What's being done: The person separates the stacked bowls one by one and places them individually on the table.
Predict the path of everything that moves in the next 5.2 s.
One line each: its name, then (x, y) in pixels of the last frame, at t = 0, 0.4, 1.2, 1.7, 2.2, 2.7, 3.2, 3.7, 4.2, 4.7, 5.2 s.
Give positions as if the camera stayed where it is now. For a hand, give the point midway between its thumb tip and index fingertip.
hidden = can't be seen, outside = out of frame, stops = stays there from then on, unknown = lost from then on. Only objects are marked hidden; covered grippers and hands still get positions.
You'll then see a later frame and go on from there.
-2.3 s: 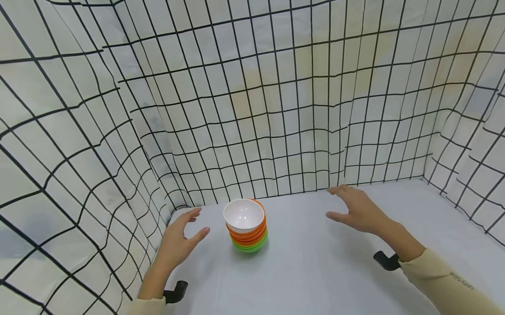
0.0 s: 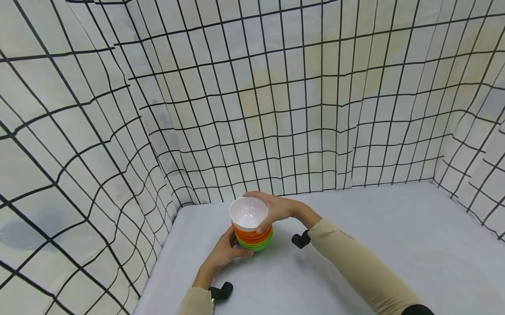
white bowl: (249, 214) (251, 206) (285, 188) (314, 193) (338, 194) (359, 195) (365, 198) (366, 197) (369, 194) stops
right hand: (239, 211) (241, 204) (275, 188) (304, 193) (329, 193) (349, 194) (355, 196) (356, 196) (358, 193) stops

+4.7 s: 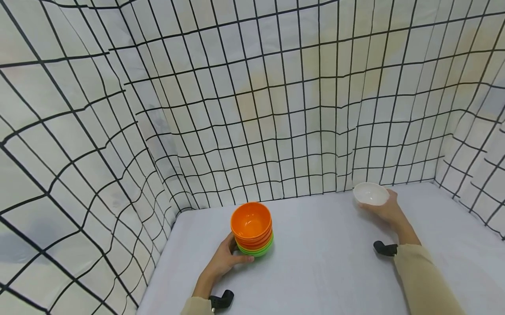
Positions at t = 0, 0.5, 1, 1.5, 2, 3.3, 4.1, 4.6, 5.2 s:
right hand: (361, 195) (361, 195) (363, 195) (366, 194) (337, 175) (245, 217) (244, 218) (243, 215) (248, 209)

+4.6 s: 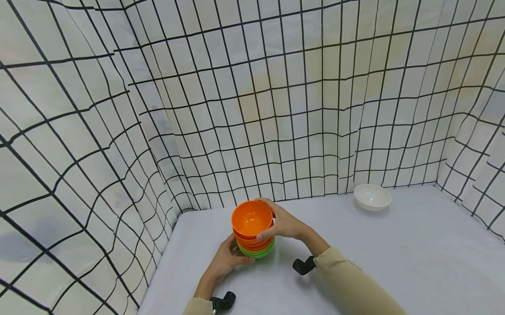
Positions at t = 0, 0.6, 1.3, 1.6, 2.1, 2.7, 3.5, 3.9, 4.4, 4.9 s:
orange bowl: (252, 220) (256, 213) (282, 200) (294, 196) (305, 193) (313, 192) (325, 196) (331, 200) stops
right hand: (245, 216) (250, 210) (273, 200) (285, 196) (296, 192) (305, 192) (318, 195) (324, 199) stops

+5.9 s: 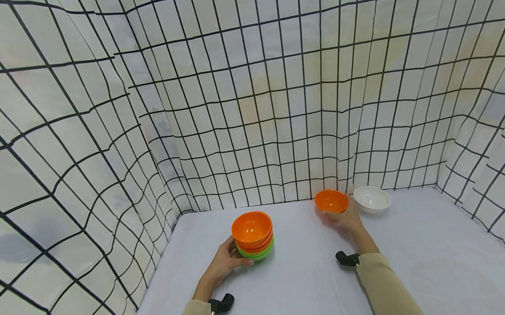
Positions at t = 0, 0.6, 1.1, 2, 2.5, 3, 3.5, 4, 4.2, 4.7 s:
orange bowl: (252, 229) (252, 229) (252, 229) (252, 229) (252, 229) (251, 228) (251, 228) (251, 223) (253, 219) (263, 208)
right hand: (324, 202) (325, 202) (326, 194) (269, 207) (251, 222) (241, 223) (242, 224) (242, 221) (243, 217) (254, 206)

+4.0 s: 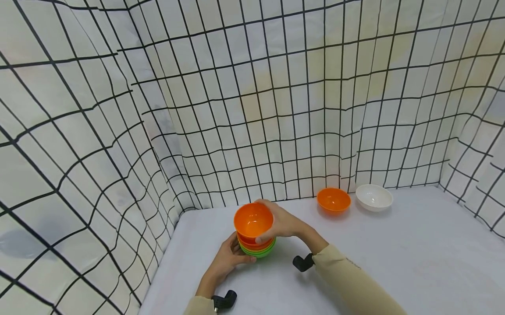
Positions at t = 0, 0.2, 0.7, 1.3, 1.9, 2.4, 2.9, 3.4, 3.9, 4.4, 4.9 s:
orange bowl: (253, 220) (255, 217) (266, 206) (283, 199) (292, 204) (297, 210) (296, 208) stops
right hand: (244, 218) (246, 215) (256, 204) (274, 198) (285, 203) (291, 210) stops

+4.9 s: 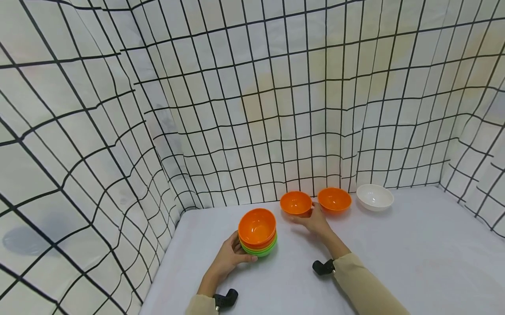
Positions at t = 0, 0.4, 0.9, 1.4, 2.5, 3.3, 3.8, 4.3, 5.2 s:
orange bowl: (256, 227) (256, 227) (256, 227) (256, 227) (259, 223) (296, 216) (333, 224) (357, 227) (385, 227)
right hand: (293, 210) (287, 212) (257, 221) (249, 223) (251, 220) (286, 215) (322, 222) (347, 223) (375, 225)

